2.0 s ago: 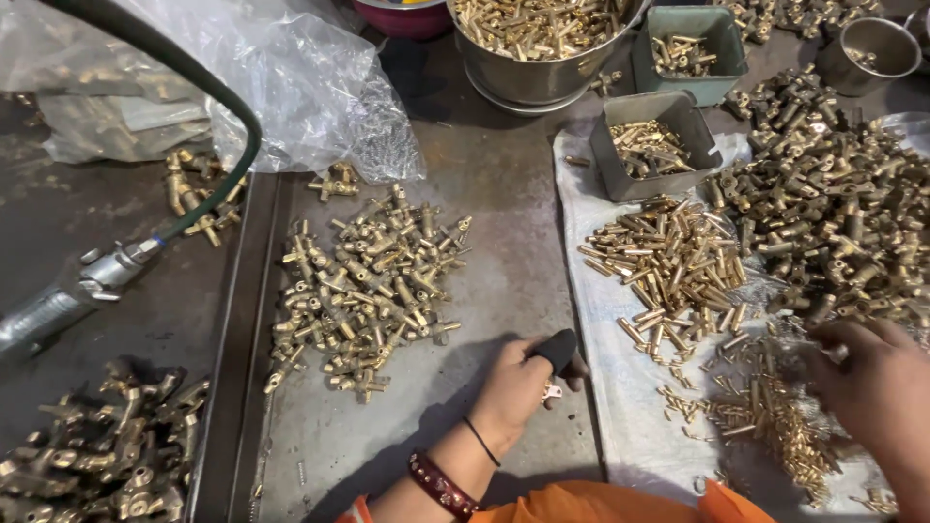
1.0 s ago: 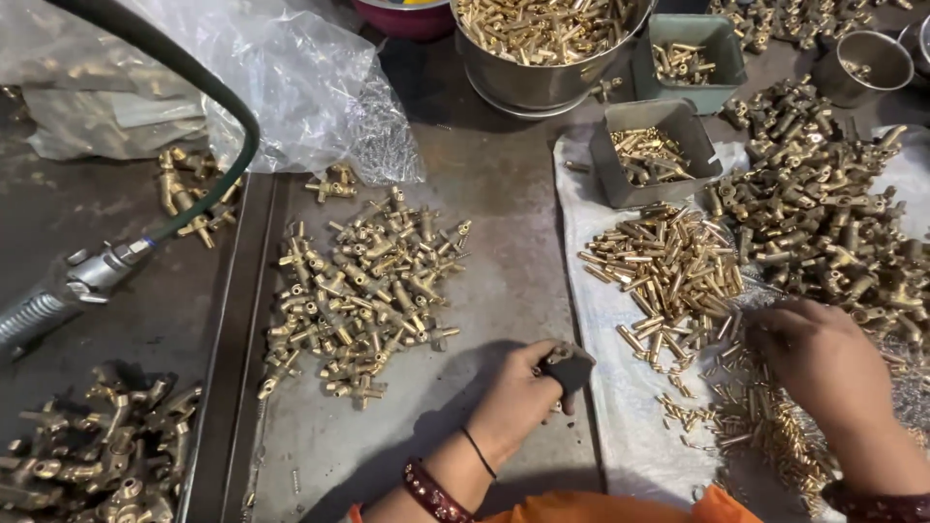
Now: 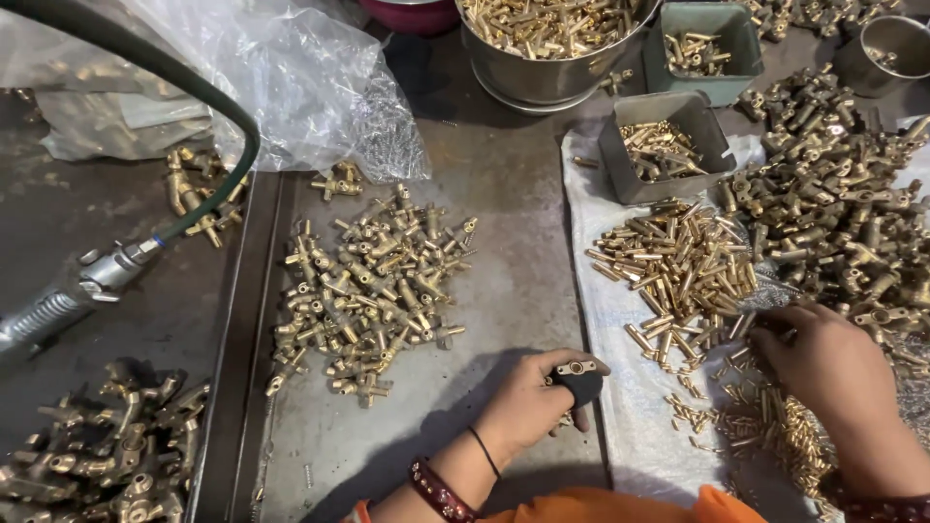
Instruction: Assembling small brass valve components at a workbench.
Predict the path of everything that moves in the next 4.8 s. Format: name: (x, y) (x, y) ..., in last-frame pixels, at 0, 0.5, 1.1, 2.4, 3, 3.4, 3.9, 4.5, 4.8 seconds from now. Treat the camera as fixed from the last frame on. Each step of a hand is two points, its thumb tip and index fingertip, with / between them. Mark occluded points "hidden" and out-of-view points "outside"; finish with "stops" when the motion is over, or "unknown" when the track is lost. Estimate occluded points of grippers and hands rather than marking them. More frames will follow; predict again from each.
brass valve body: (574, 373) (589, 392) (568, 360) (588, 388) (546, 390) (551, 395) (547, 402) (548, 407) (551, 414)
left hand: (594, 380)/(606, 378) (603, 405)/(612, 397) (590, 375)/(597, 374) (602, 410)/(615, 402) (561, 345)/(574, 374) (568, 341)/(581, 384) (555, 336)/(568, 366) (559, 359)/(578, 377) (564, 358)/(585, 382)
right hand: (756, 333)/(768, 314) (742, 322)/(768, 316) (663, 311)/(664, 292) (612, 375)/(597, 373) (643, 355)/(643, 338) (650, 359)/(666, 343) (594, 387)/(578, 366) (584, 397)/(586, 383) (590, 403)/(588, 390)

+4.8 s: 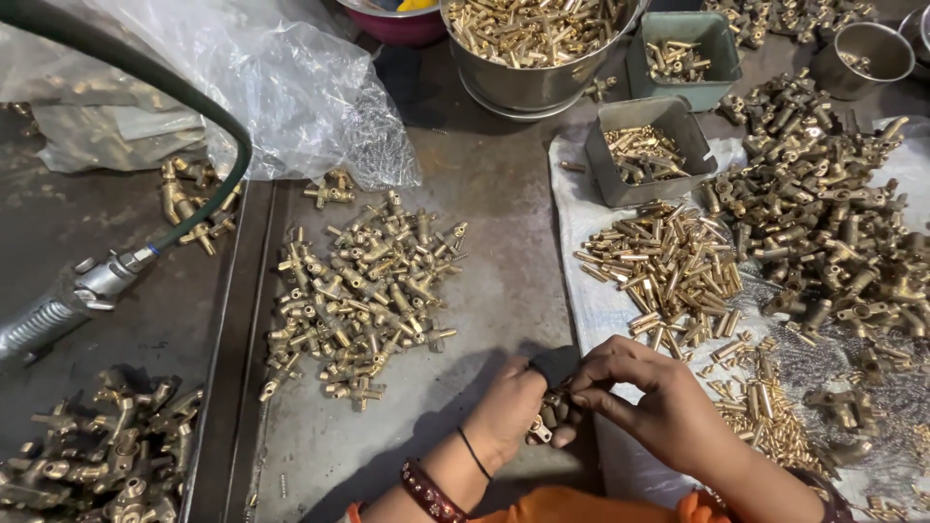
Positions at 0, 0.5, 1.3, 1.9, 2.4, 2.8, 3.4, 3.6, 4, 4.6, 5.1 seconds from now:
brass valve body: (844, 408) (844, 408) (833, 397) (568, 382) (563, 378) (579, 385) (648, 395) (636, 401) (619, 414) (589, 379) (593, 395)
left hand: (558, 360)/(580, 383) (561, 367)/(576, 391) (579, 386)/(573, 335) (592, 396)/(592, 396) (569, 401)/(579, 365) (587, 407)/(594, 372) (642, 415)/(669, 389) (640, 416)/(654, 392) (613, 438)/(633, 421) (587, 396)/(612, 377) (598, 403)/(606, 388)
right hand: (584, 404)/(582, 390) (579, 406)/(587, 394) (814, 406)/(833, 375) (736, 357)/(745, 334) (754, 362)/(748, 336) (749, 345)/(755, 326) (716, 382)/(712, 355) (679, 398)/(672, 374) (632, 412)/(632, 398) (675, 331)/(653, 295) (622, 372)/(609, 353)

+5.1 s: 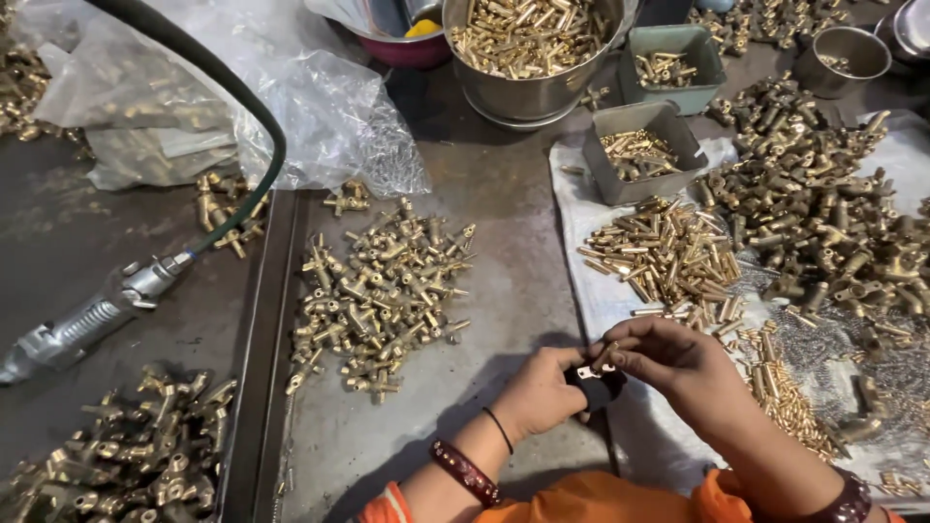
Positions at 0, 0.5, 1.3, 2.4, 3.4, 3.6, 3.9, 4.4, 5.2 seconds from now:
brass valve body: (593, 373) (596, 376) (568, 363) (571, 365) (577, 361) (571, 357) (575, 357) (602, 392) (574, 359)
left hand: (603, 390)/(610, 377) (606, 402)/(620, 389) (569, 328)/(584, 370) (562, 345)/(583, 359) (566, 347)/(585, 352) (561, 320)/(585, 359) (567, 332)/(586, 352) (596, 334)/(648, 346) (574, 332)/(595, 370)
right hand: (622, 357)/(610, 341) (629, 370)/(617, 353) (638, 350)/(634, 336) (584, 377)/(583, 359) (593, 374)/(594, 357) (615, 356)/(611, 339) (614, 354)/(612, 334) (614, 365)/(587, 358) (650, 344)/(656, 332)

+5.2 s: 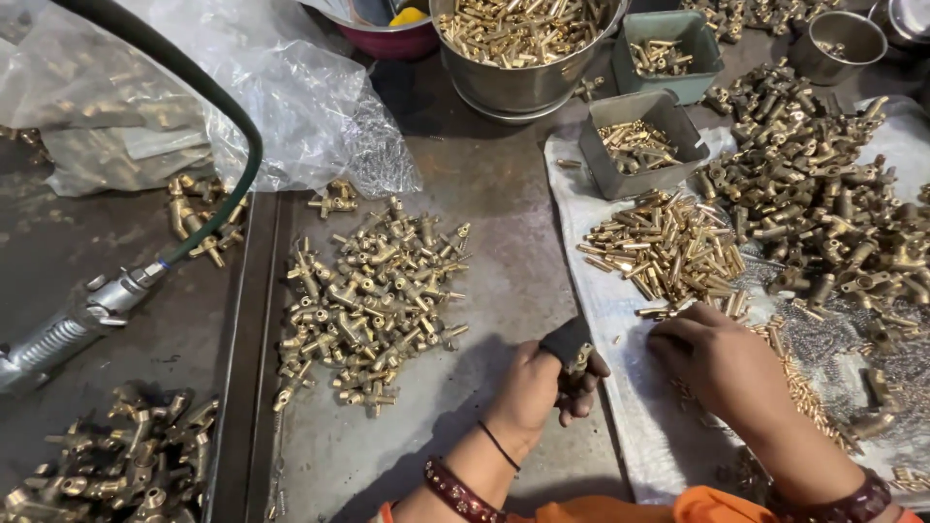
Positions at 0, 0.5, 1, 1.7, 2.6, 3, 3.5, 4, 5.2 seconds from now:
brass valve body: (577, 363) (578, 364) (577, 365) (590, 385) (578, 362) stops
left hand: (576, 335)/(599, 374) (561, 323)/(591, 373) (565, 341)/(588, 360) (590, 344)/(609, 379) (601, 390)/(600, 345) (590, 381)/(600, 354) (590, 374)/(595, 357) (586, 371)/(599, 360) (596, 375)/(612, 368)
right hand: (653, 344)/(658, 331) (615, 372)/(614, 354) (597, 386)/(596, 369) (646, 351)/(638, 330) (653, 333)/(631, 308) (625, 359)/(612, 322) (632, 358)/(622, 332) (618, 384)/(606, 356) (666, 347)/(672, 328)

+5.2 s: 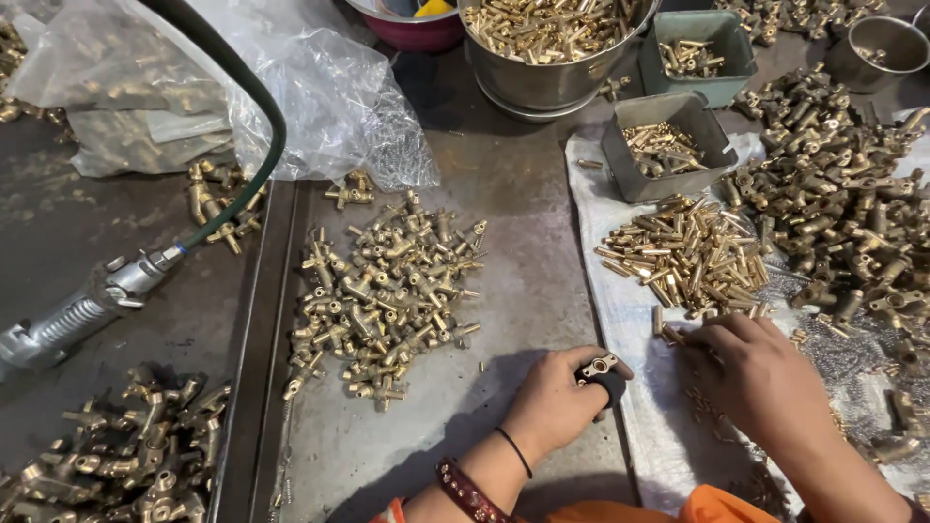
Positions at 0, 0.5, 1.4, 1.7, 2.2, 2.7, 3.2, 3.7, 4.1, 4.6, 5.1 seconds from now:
brass valve body: (597, 368) (598, 366) (603, 369) (605, 370) (610, 374) (614, 375) (607, 373) (610, 392) (610, 399) (611, 397) (620, 392)
left hand: (614, 382)/(631, 376) (619, 380)/(631, 375) (619, 385)/(630, 378) (624, 385)/(636, 379) (623, 397)/(637, 386) (613, 406)/(637, 375) (612, 391)/(616, 365) (613, 409)/(622, 390) (622, 414)/(625, 394) (622, 412)/(620, 396) (615, 415)/(628, 385)
right hand: (688, 358)/(694, 339) (707, 368)/(716, 327) (795, 354)/(798, 332) (724, 358)/(713, 334) (661, 397)/(654, 373) (662, 390)/(652, 374) (677, 369)/(673, 359) (643, 403)/(643, 382) (636, 402)/(640, 385) (640, 402)/(634, 383) (686, 355)/(684, 336)

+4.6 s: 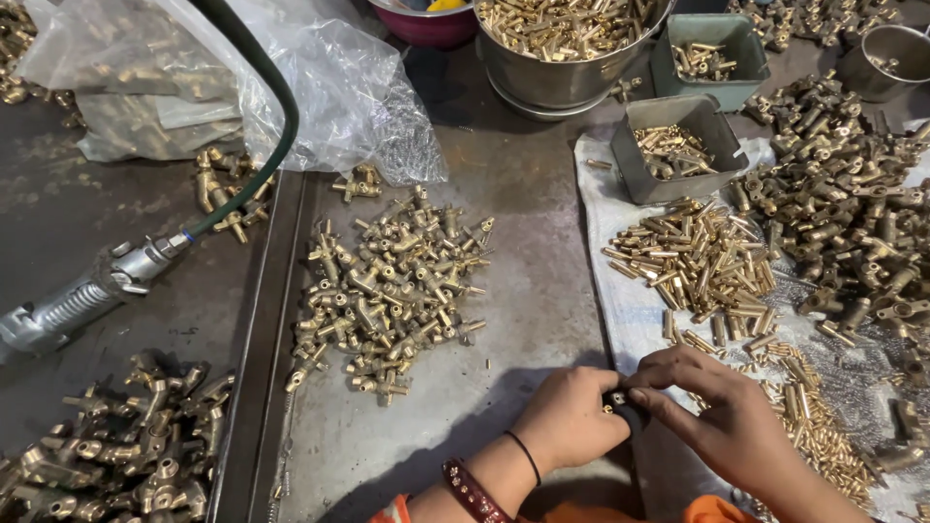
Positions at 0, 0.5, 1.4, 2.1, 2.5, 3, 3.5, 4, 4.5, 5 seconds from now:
brass valve body: (615, 400) (623, 395) (619, 388) (618, 386) (618, 385) (621, 388) (624, 393) (620, 396) (608, 404) (615, 418)
small brass stem pin: hidden hidden hidden hidden (687, 327) (645, 375) (638, 377) (628, 385) hidden hidden
left hand: (625, 415)/(623, 399) (619, 417)/(632, 388) (627, 410)/(636, 390) (627, 409)/(641, 389) (627, 406)/(628, 391) (614, 413)/(629, 392) (623, 416)/(627, 398) (640, 420)/(626, 410) (637, 411)/(646, 420) (629, 387)/(645, 415)
right hand: (644, 406)/(639, 386) (691, 359)/(689, 340) (737, 353)/(753, 325) (742, 352)/(754, 335) (694, 354)/(695, 320) (664, 376)/(663, 362) (660, 370)/(653, 362) (656, 384)/(649, 371) (658, 393)/(648, 375) (650, 408)/(643, 388)

